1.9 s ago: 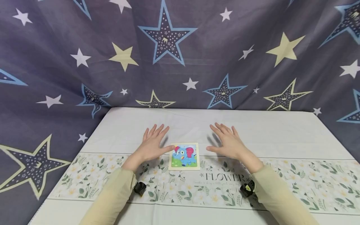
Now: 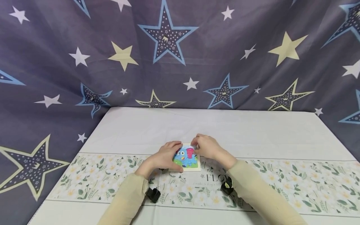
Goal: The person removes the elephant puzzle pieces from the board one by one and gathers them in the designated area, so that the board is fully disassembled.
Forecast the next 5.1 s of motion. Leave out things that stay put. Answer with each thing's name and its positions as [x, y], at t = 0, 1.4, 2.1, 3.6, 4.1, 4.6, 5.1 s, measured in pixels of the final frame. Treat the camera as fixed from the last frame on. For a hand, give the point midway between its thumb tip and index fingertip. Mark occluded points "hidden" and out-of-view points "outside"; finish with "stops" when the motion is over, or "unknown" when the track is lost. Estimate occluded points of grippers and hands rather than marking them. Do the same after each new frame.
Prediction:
pink and white corner puzzle piece: [191, 149] [191, 149] [192, 148] [196, 147] [204, 146] [213, 147] [218, 147]
right hand: [188, 148] [188, 149] [188, 148] [192, 143] [201, 142] [210, 142] [215, 142]

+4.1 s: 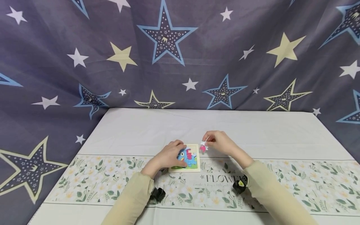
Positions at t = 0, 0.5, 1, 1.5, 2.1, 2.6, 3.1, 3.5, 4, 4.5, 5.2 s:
pink and white corner puzzle piece: [204, 147] [213, 147] [218, 147] [220, 147] stops
right hand: [201, 143] [209, 143] [215, 143] [217, 143] [217, 143] [217, 144] [216, 144] [216, 144] [216, 144] [211, 144] [195, 149]

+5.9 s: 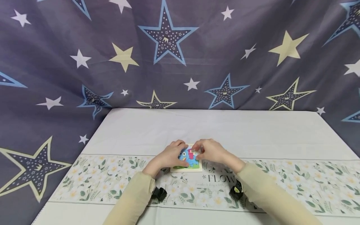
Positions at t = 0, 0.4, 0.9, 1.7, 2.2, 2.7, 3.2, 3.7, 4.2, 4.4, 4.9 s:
pink and blue edge puzzle piece: [193, 157] [193, 157] [193, 156] [193, 156] [193, 156] [193, 156] [193, 156] [195, 153] [205, 151] [210, 151] [218, 152]
right hand: [191, 154] [190, 155] [190, 156] [190, 156] [190, 154] [191, 154] [191, 153] [193, 151] [203, 148] [208, 148] [216, 149]

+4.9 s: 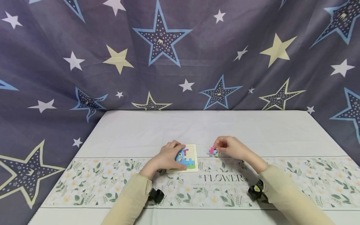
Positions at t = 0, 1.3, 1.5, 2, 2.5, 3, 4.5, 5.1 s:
pink and blue edge puzzle piece: [214, 152] [219, 159] [219, 159] [219, 160] [219, 160] [219, 160] hidden hidden
right hand: [211, 149] [217, 156] [218, 156] [218, 156] [218, 156] [217, 156] [186, 161] [187, 162]

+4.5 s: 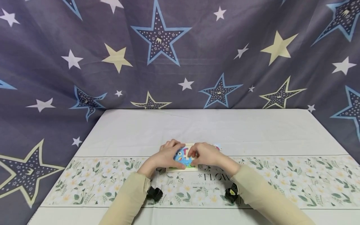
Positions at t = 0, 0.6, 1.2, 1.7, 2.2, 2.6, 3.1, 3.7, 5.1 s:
blue and green corner puzzle piece: [190, 163] [190, 163] [190, 163] [190, 163] [191, 162] [197, 161] [205, 162] [217, 167] [223, 172]
right hand: [186, 161] [186, 161] [188, 160] [187, 158] [188, 156] [193, 155] [201, 157] [213, 162] [218, 166]

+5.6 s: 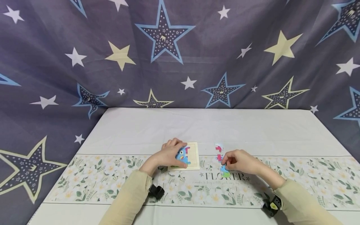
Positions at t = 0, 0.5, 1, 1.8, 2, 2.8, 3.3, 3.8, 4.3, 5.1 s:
right hand: [220, 166] [216, 159] [201, 150] [188, 145] [185, 146] [181, 147] stops

